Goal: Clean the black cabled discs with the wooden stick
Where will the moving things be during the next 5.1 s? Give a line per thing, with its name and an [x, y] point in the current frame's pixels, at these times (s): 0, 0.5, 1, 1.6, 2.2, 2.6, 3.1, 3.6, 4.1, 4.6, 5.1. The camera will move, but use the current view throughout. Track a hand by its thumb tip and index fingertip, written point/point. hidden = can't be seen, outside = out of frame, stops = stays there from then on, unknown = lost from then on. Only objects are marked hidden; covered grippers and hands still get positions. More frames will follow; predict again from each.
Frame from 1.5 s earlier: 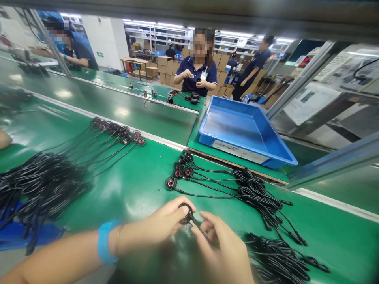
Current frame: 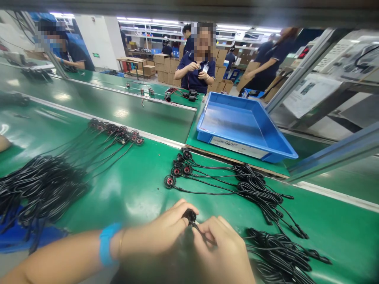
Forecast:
left hand: [188, 218]/[200, 215] [187, 218]/[197, 219] [190, 216]/[197, 219] [191, 214]/[198, 219] [189, 226]/[198, 223] [185, 234]/[200, 228] [188, 220]/[197, 216] [191, 224]/[195, 218] [190, 221]/[194, 216] [190, 221]/[195, 216] [188, 222]/[195, 224]
right hand: [197, 227]/[205, 242] [196, 230]/[200, 242] [196, 230]/[200, 241] [197, 228]/[198, 237] [197, 232]/[197, 242] [195, 229]/[198, 241] [196, 227]/[194, 232] [198, 228]/[194, 231] [197, 229]/[194, 226] [195, 229]/[190, 229] [196, 233]/[192, 233]

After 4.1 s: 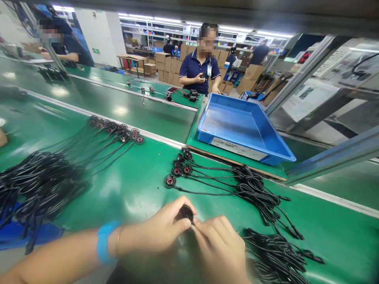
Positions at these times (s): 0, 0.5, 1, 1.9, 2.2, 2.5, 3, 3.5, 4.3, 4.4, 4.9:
black cabled disc with red center: [185, 215] [185, 215] [184, 220] [188, 216] [194, 218] [194, 223] [190, 202] [190, 203] [190, 213] [189, 213] [188, 210]
thin wooden stick: [182, 209] [182, 209] [182, 209] [182, 209] [182, 209] [182, 209] [182, 209] [231, 218] [220, 229] [218, 229] [208, 225]
left hand: [191, 221]/[195, 217] [190, 221]/[195, 216] [189, 222]/[196, 224] [189, 221]/[198, 215] [193, 228]/[201, 211] [192, 234]/[205, 221] [196, 210]/[196, 200] [190, 202]/[194, 195] [196, 223]/[197, 205] [195, 223]/[196, 205] [191, 219]/[193, 201]
right hand: [197, 229]/[194, 226] [196, 229]/[191, 229] [196, 233]/[192, 233] [198, 227]/[196, 222] [199, 221]/[195, 226] [197, 222]/[204, 234] [205, 220]/[205, 219] [214, 209]/[214, 211] [203, 220]/[199, 221] [202, 219]/[198, 222] [197, 213]/[194, 218]

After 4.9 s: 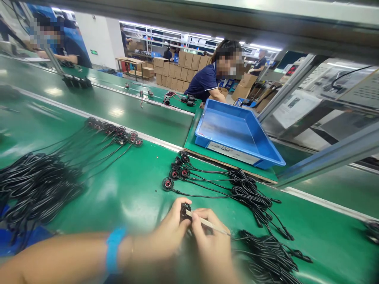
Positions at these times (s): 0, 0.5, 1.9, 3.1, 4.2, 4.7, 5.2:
black cabled disc with red center: [185, 212] [186, 213] [187, 214] [186, 210] [193, 223] [193, 226] [193, 230]
thin wooden stick: [207, 223] [207, 221] [209, 215] [209, 219] [207, 211] stops
left hand: [188, 221]/[191, 204] [188, 221]/[190, 205] [193, 224]/[195, 212] [192, 222]/[193, 204] [188, 220]/[196, 222] [188, 221]/[190, 215] [165, 280]/[197, 246]
right hand: [194, 215]/[191, 220] [193, 213]/[190, 219] [198, 212]/[194, 212] [198, 214]/[193, 214] [193, 229]/[192, 234] unknown

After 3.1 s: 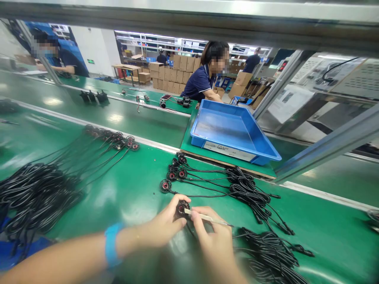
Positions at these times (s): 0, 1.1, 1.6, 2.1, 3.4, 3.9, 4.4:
black cabled disc with red center: [182, 210] [189, 223] [189, 226] [188, 229] [188, 229] [277, 275] outside
thin wooden stick: [206, 218] [206, 210] stops
bundle of coiled black cables: [268, 252] [268, 252] [268, 252] [268, 252] hidden outside hidden
left hand: [189, 222]/[190, 204] [184, 220]/[192, 221] [186, 222]/[189, 215] [165, 283]/[194, 245] outside/[215, 278] unknown
right hand: [194, 214]/[190, 214] [190, 229]/[189, 234] unknown

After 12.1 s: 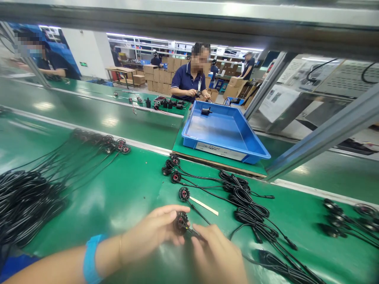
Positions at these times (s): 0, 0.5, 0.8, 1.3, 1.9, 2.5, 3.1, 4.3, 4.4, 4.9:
black cabled disc with red center: [181, 222] [180, 224] [181, 224] [183, 232] [181, 234] [179, 230] [181, 232] [180, 231] stops
left hand: [181, 213]/[189, 210] [180, 214]/[189, 212] [181, 217]/[190, 213] [183, 220]/[192, 223] [183, 218]/[192, 225] [183, 233]/[191, 219] [181, 233]/[191, 233] [183, 242]/[190, 229] [184, 239]/[189, 227] [177, 244]/[188, 224]
right hand: [197, 239]/[192, 228] [199, 238]/[193, 235] [199, 240]/[195, 236] [197, 240]/[197, 237] [190, 244]/[191, 239] [191, 245]/[194, 254] [189, 247]/[186, 246] [189, 244]/[188, 245] [188, 241]/[188, 244] [191, 244]/[188, 243]

